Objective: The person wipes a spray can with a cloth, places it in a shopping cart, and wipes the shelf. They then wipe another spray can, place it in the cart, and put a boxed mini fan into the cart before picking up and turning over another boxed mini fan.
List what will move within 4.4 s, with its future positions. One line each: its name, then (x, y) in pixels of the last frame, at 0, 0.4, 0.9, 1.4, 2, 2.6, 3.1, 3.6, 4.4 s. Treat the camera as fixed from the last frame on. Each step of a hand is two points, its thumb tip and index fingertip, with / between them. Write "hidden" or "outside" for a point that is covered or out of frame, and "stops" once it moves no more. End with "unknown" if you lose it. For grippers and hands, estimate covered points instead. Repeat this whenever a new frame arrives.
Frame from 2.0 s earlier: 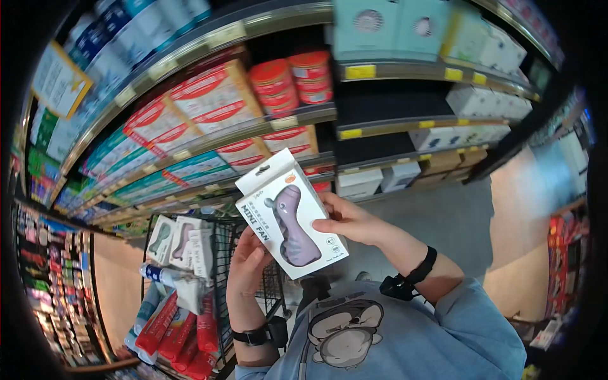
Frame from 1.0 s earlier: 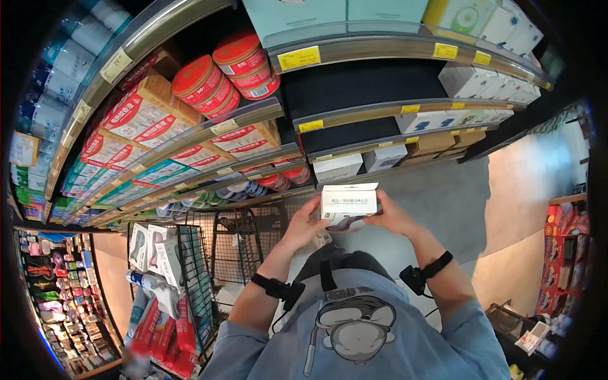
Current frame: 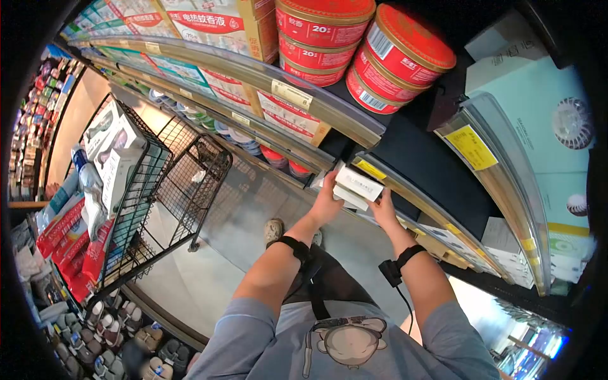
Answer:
purple mini fan box: (358, 185) (358, 170) stops
green mini fan box: (122, 175) (122, 175) (122, 175) (122, 175) (122, 175) (119, 185) (95, 154) (95, 168) (88, 224)
left hand: (343, 201)/(339, 170) (345, 193)/(337, 159) (334, 202)/(327, 177) (232, 282)/(225, 272) (108, 246)/(100, 236) (92, 227)/(88, 208) (90, 218)/(89, 202) (75, 201)/(81, 188) (75, 244)/(79, 247)
right hand: (367, 198)/(375, 183) (368, 185)/(370, 185) (367, 198)/(378, 182) (342, 220)/(340, 216) (161, 200)/(164, 199) (108, 181)/(96, 182) (77, 168)/(79, 143) (72, 175)/(81, 153) (117, 175)/(94, 159)

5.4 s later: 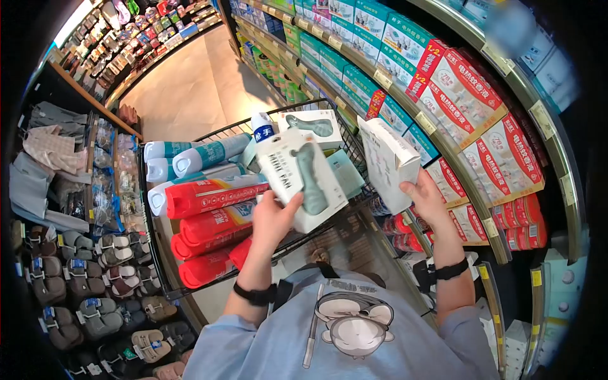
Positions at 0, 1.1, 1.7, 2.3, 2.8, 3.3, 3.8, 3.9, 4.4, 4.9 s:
purple mini fan box: (389, 163) (422, 218) (474, 288) (470, 317) (477, 298) (478, 291) stops
green mini fan box: (302, 180) (332, 176) stops
left hand: (299, 197)/(283, 199) (390, 245)/(407, 210) (447, 303)/(462, 277) (450, 319)/(460, 301) (465, 310)/(470, 289) (466, 303)/(468, 283) (454, 305)/(458, 290) (448, 306)/(452, 292) (378, 292)/(375, 284) (346, 244)/(338, 227)
right hand: (397, 187)/(398, 162) (445, 206)/(452, 186) (488, 295)/(496, 286) (467, 328)/(475, 318) (471, 303)/(480, 298) (474, 294)/(475, 293) (473, 297)/(475, 293) (469, 301)/(474, 295) (441, 298)/(438, 299) (389, 231)/(385, 219)

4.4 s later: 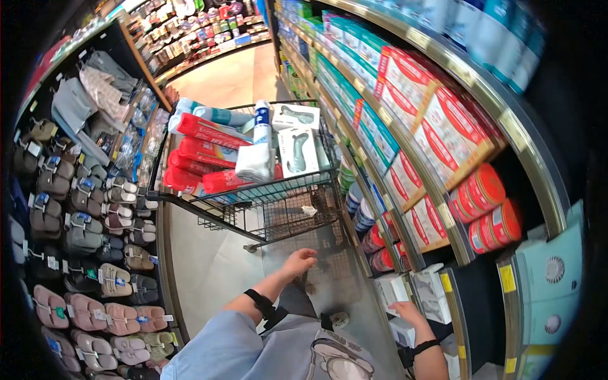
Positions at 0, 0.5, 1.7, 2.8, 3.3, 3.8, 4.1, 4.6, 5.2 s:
green mini fan box: (299, 154) (299, 154) (320, 137) (422, 318) (432, 353) (443, 341) (443, 336) stops
left hand: (316, 262)/(318, 256) (284, 182)/(285, 174) (295, 139)/(294, 135) (409, 311)/(418, 301) (421, 354)/(432, 334) (433, 346)/(443, 328) (433, 342)/(444, 325) (403, 341)/(408, 333) (371, 335)/(371, 327)
right hand: (393, 305)/(391, 307) (330, 192)/(331, 183) (329, 148)/(338, 141) (440, 330)/(446, 317) (429, 364)/(440, 359) (442, 351)/(450, 347) (444, 343)/(442, 344) (445, 341)/(445, 340) (444, 347)/(446, 346)

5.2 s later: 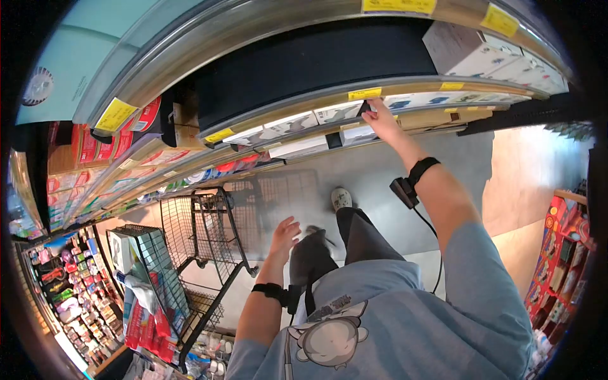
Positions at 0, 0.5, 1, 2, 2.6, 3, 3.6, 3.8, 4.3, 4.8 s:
left hand: (298, 227)/(294, 218) (314, 258)/(311, 251) (337, 287)/(336, 283) (351, 267)/(350, 263) (351, 266)/(349, 264) (351, 262)/(349, 259) (339, 249)/(336, 246) (340, 245)/(337, 242) (325, 243)/(325, 240) (305, 253)/(304, 250)
right hand: (362, 112)/(364, 105) (377, 237)/(377, 231) (369, 273)/(369, 268) (382, 236)/(381, 233) (380, 230)/(379, 227) (385, 232)/(384, 230) (378, 187)/(376, 183) (377, 174)/(375, 159) (356, 147)/(347, 127) (350, 148)/(342, 129)

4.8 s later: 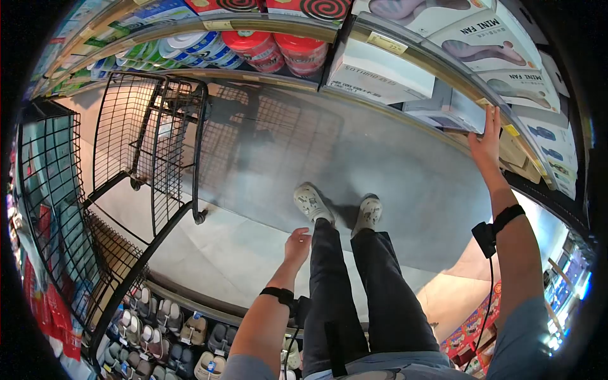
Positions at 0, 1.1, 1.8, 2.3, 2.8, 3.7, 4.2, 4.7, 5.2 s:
green mini fan box: (521, 89) (522, 90) (525, 156) (472, 222) (469, 241) (459, 243) (459, 245) (455, 245) (453, 244)
left hand: (310, 237)/(306, 230) (305, 236)/(302, 229) (369, 231)/(365, 219) (442, 228)/(439, 215) (454, 256)/(473, 268) (456, 246)/(441, 234) unknown
right hand: (476, 131)/(490, 104) (530, 105)/(530, 94) (541, 173)/(534, 157) (503, 230)/(494, 219) (488, 254)/(467, 236) (473, 247)/(465, 231) (470, 248)/(460, 232) stops

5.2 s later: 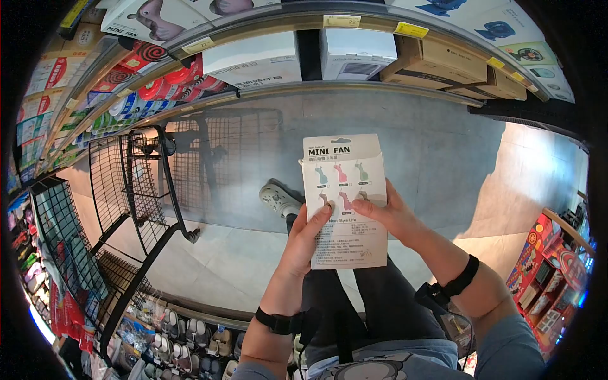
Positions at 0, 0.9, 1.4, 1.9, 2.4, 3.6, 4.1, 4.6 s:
green mini fan box: (345, 202) (327, 196) (319, 198) (315, 198) (309, 193) (206, 204) (174, 200) (257, 158)
left hand: (327, 206)/(327, 198) (299, 198)/(309, 189) (285, 199)/(301, 191) (280, 199)/(298, 192) (292, 217)/(285, 198) (221, 243)/(195, 212) (156, 231)/(143, 209) (218, 195)/(178, 135)
right hand: (353, 202)/(359, 183) (363, 174)/(350, 173) (355, 172)/(337, 174) (348, 172)/(333, 174) (342, 168)/(327, 176) (196, 199)/(221, 182) (174, 214)/(187, 186) (281, 179)/(285, 131)

